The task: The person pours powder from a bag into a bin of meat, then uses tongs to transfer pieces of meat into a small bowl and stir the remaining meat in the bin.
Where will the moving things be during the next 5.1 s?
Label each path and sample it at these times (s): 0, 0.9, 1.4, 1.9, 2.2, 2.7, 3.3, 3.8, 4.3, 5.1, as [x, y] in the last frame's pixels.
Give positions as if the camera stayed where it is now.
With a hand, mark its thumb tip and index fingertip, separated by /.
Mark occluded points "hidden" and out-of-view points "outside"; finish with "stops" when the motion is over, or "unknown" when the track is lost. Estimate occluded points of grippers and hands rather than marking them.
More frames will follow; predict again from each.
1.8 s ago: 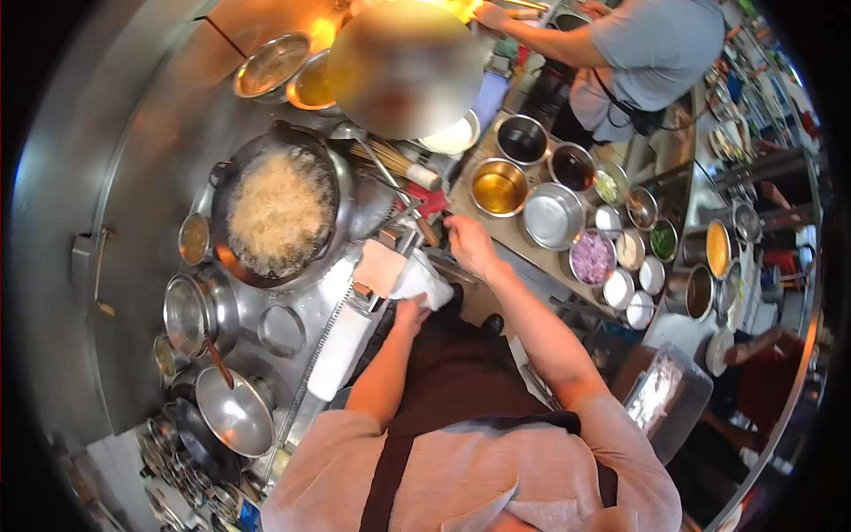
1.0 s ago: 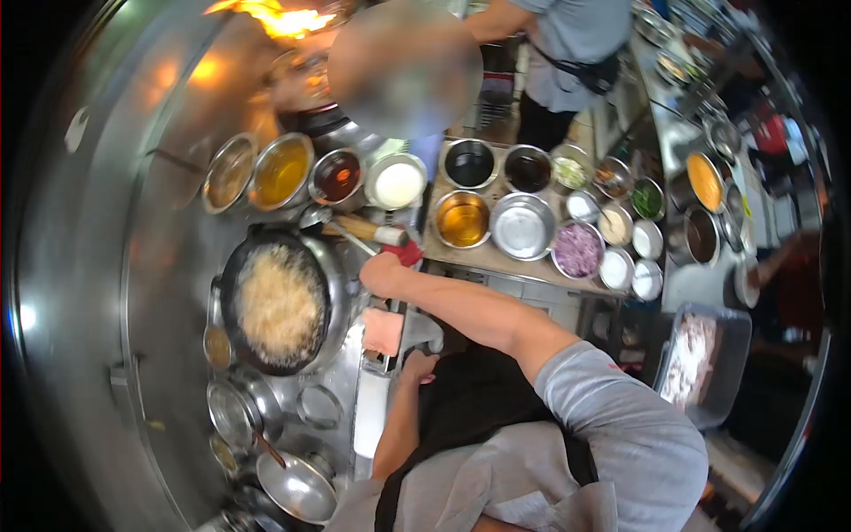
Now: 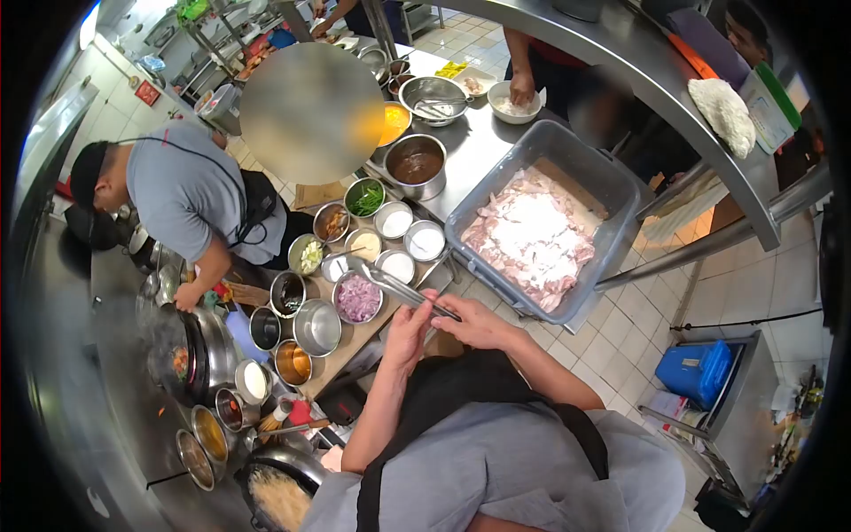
metal tongs: [399, 289] [591, 248] [576, 213] [578, 217] [561, 205] [545, 187] [468, 172] [322, 410] [327, 510] [302, 482]
small steel bowl: hidden hidden [336, 47] [340, 50] [339, 42] [381, 33] [395, 246] [337, 511] outside outside
left hand: [422, 303]/[430, 294] [434, 211]/[435, 213] [385, 75]/[385, 78] [349, 60]/[340, 58] [346, 60]/[345, 58] [384, 74]/[386, 68] [411, 288]/[411, 278] [371, 494]/[372, 493] outside outside
right hand: [435, 323]/[434, 308] [594, 288]/[594, 288] [575, 251]/[578, 256] [569, 251]/[575, 259] [553, 235]/[562, 243] [543, 218]/[548, 220] [472, 231]/[479, 230] [364, 428]/[356, 421] [351, 515]/[347, 508] [328, 495]/[325, 482]

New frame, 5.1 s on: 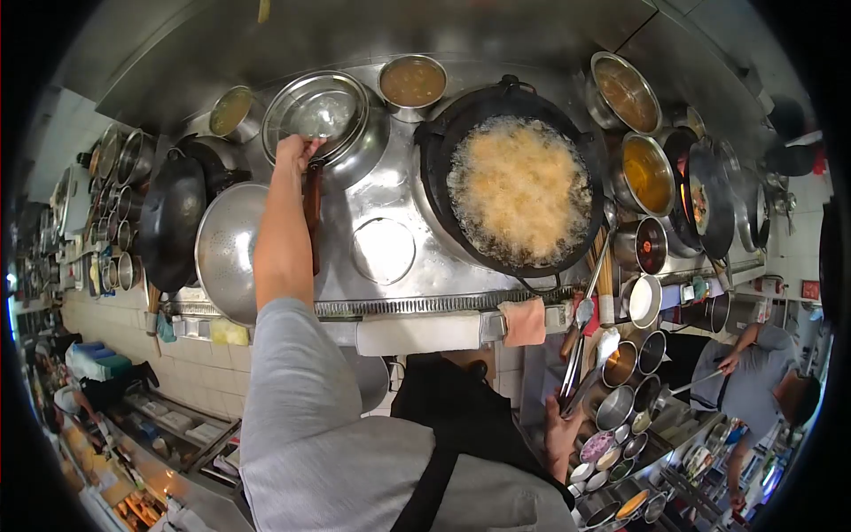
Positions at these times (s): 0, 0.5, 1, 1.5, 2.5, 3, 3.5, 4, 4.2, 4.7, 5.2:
metal tongs: [581, 371] [598, 366] [601, 389] [581, 389] [583, 383] [592, 416] [578, 418] [588, 485] [577, 524] outside outside
small steel bowl: [320, 116] [373, 174] [400, 297] [380, 280] [403, 259] [384, 156] [399, 170] [585, 326] [590, 450] [583, 531] outside
left hand: [307, 134]/[310, 135] [340, 193]/[339, 197] [363, 296]/[365, 298] [352, 284]/[349, 288] [376, 239]/[374, 228] [379, 174]/[370, 161] [367, 175]/[369, 164] [545, 336]/[541, 329] [579, 438]/[575, 436] [592, 515]/[591, 512] [607, 525]/[608, 522]
right hand: [550, 398]/[558, 393] [569, 400]/[575, 390] [576, 420]/[581, 411] [556, 421]/[562, 414] [555, 419]/[562, 412] [555, 443]/[559, 441] [550, 451]/[553, 445] [560, 507]/[553, 493] outside/[551, 526] outside outside

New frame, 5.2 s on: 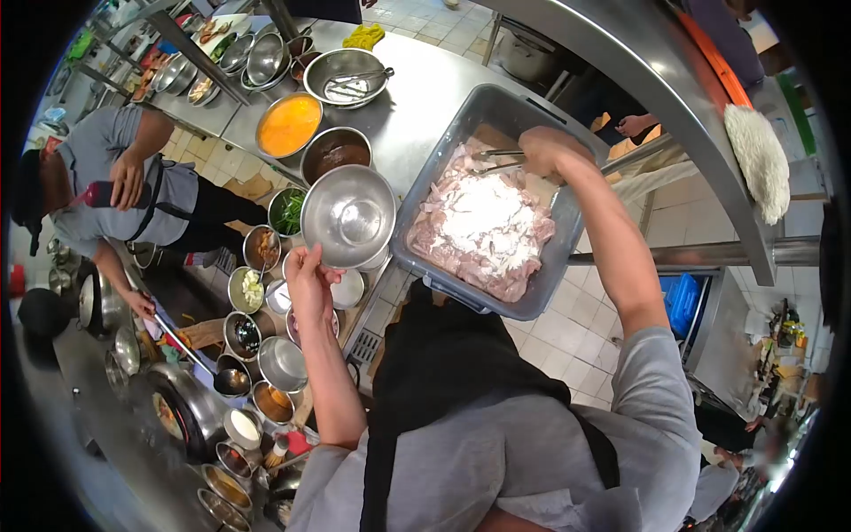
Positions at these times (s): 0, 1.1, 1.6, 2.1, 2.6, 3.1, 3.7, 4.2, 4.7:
metal tongs: [499, 160] [551, 128] [496, 143] [535, 150] [574, 167] [550, 154] [564, 174] [544, 158] [574, 176]
small steel bowl: [348, 215] [451, 132] [355, 183] [387, 159] [467, 163] [397, 182] [388, 182] [392, 181] [472, 166]
raw chicken drumstick: [461, 162] [454, 129] [358, 189] [385, 166] [468, 176] [394, 191] [386, 191] [391, 190] [463, 174]
raw chicken drumstick: hidden hidden [472, 144] [491, 121] [481, 143] [416, 174] [407, 174] [411, 173] [485, 161]
raw chicken piece: hidden hidden hidden hidden hidden hidden [531, 146] [519, 144] [507, 126]
left hand: [316, 243]/[313, 252] [414, 144]/[404, 150] [321, 202]/[317, 212] [351, 173]/[345, 182] [428, 167]/[420, 171] [357, 193]/[350, 201] [348, 194]/[343, 204] [351, 192]/[345, 202] [441, 168]/[430, 172]
right hand: [539, 168]/[541, 163] [587, 170]/[593, 165] [509, 168]/[524, 170] [562, 185]/[570, 179] [599, 218]/[607, 216] [565, 182]/[573, 181] [592, 199]/[593, 196] [568, 184]/[572, 181] [605, 223]/[608, 211]

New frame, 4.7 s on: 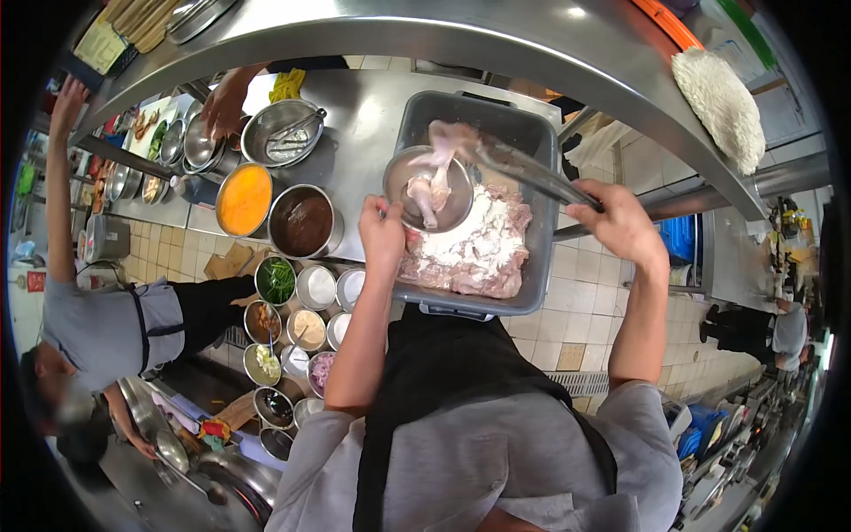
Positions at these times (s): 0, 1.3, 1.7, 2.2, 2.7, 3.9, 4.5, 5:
metal tongs: [529, 170] [530, 167] [537, 168] [506, 156] [494, 178] [545, 223] [528, 245] [547, 161]
small steel bowl: [428, 189] [354, 230] [359, 232] [363, 230] [417, 203] [367, 224] stops
raw chicken drumstick: [422, 199] [350, 243] [354, 245] [360, 243] hidden hidden hidden hidden
raw chicken drumstick: [439, 180] [369, 214] [373, 216] [379, 215] [434, 195] [385, 209] [393, 205] [386, 203]
raw chicken piece: [447, 142] [359, 240] [363, 243] [368, 241] [407, 220] [363, 242] stops
raw chicken piece: hidden [509, 165] [513, 166] [470, 141] [413, 195] [365, 219] stops
left hand: [399, 202]/[390, 209] [323, 255]/[320, 262] [326, 255]/[323, 264] [332, 253]/[329, 261] [383, 219]/[375, 227] [333, 245]/[329, 255] stops
right hand: [574, 209]/[575, 193] [563, 175]/[561, 170] [572, 171]/[570, 168] [533, 174]/[540, 167] [547, 207]/[550, 194] [571, 219]/[569, 211] [565, 245]/[565, 241] [576, 182]/[579, 179]

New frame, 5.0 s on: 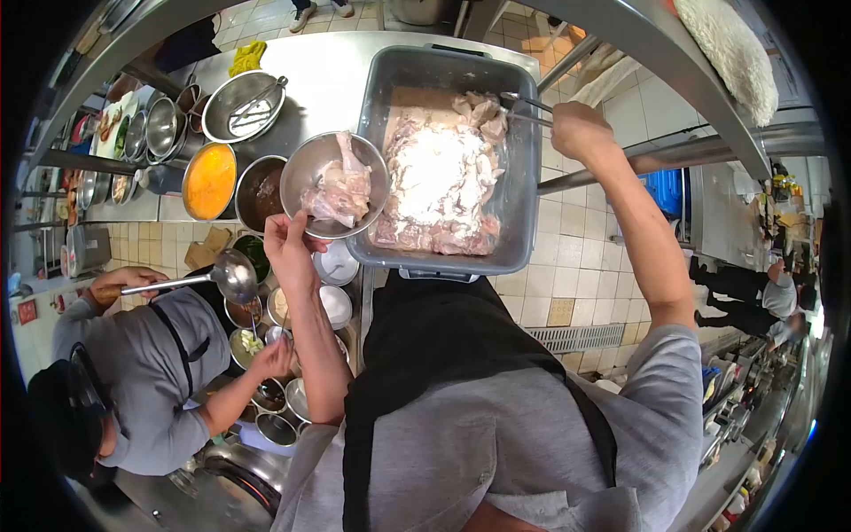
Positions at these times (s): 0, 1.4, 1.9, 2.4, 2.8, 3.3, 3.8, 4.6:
metal tongs: [528, 109] [476, 102] [455, 90] [433, 117] [403, 167] [488, 106] [489, 128] [523, 108]
small steel bowl: [335, 185] [336, 187] [321, 200] [304, 196] [308, 197] [311, 188] [339, 177] [389, 180]
raw chicken drumstick: [352, 164] [354, 166] [336, 178] [317, 174] [322, 174] [325, 167] [356, 156] [399, 162]
raw chicken piece: [332, 205] [334, 208] [321, 221] [306, 218] [309, 218] [312, 209] [338, 198] [382, 202]
raw chicken piece: [335, 180] [335, 181] [320, 195] [304, 192] [306, 192] [308, 183] [336, 171] [381, 172]
left hand: [299, 212]/[295, 224] [301, 213]/[297, 227] [289, 230]/[286, 242] [277, 229]/[275, 240] [279, 231]/[277, 243] [285, 219]/[283, 229] [308, 203]/[305, 215] [353, 205]/[346, 213]
right hand: [561, 130]/[563, 127] [518, 120]/[517, 116] [488, 109]/[490, 101] [478, 120]/[476, 115] [460, 157]/[460, 153] [561, 143]/[554, 116] [531, 149]/[541, 140] [564, 153]/[565, 140]

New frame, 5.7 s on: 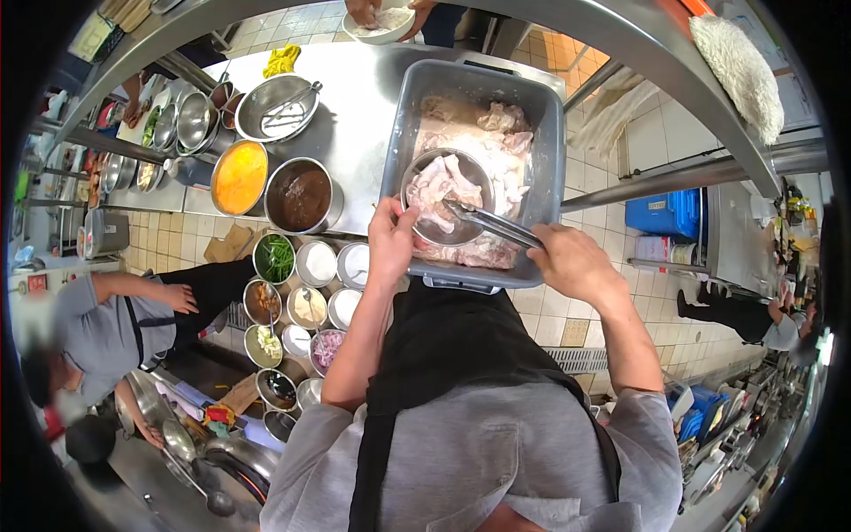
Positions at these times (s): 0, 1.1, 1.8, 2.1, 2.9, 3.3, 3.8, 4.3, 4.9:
metal tongs: [492, 223] [544, 221] [530, 255] [536, 213] [533, 250] [553, 249] [518, 240] [559, 238] [564, 203]
small steel bowl: [447, 196] [448, 192] [387, 171] [380, 185] [386, 187] [407, 189] [408, 193] [390, 191] [388, 202]
raw chicken piece: [439, 206] [460, 203] [404, 175] [397, 189] [404, 190] [424, 192] [426, 198] [408, 196] [406, 207]
left hand: [416, 208]/[405, 215] [411, 206]/[402, 213] [352, 196]/[349, 205] [344, 208]/[341, 218] [350, 210]/[344, 221] [370, 210]/[364, 219] [370, 213]/[364, 222] [355, 214]/[349, 224] [351, 225]/[345, 237]
right hand: [542, 255]/[547, 242] [599, 255]/[595, 226] [577, 271]/[575, 260] [558, 240]/[564, 229] [579, 269]/[573, 258] [595, 274]/[598, 260] [573, 259]/[565, 246] [588, 265]/[593, 252] [595, 233]/[599, 229]

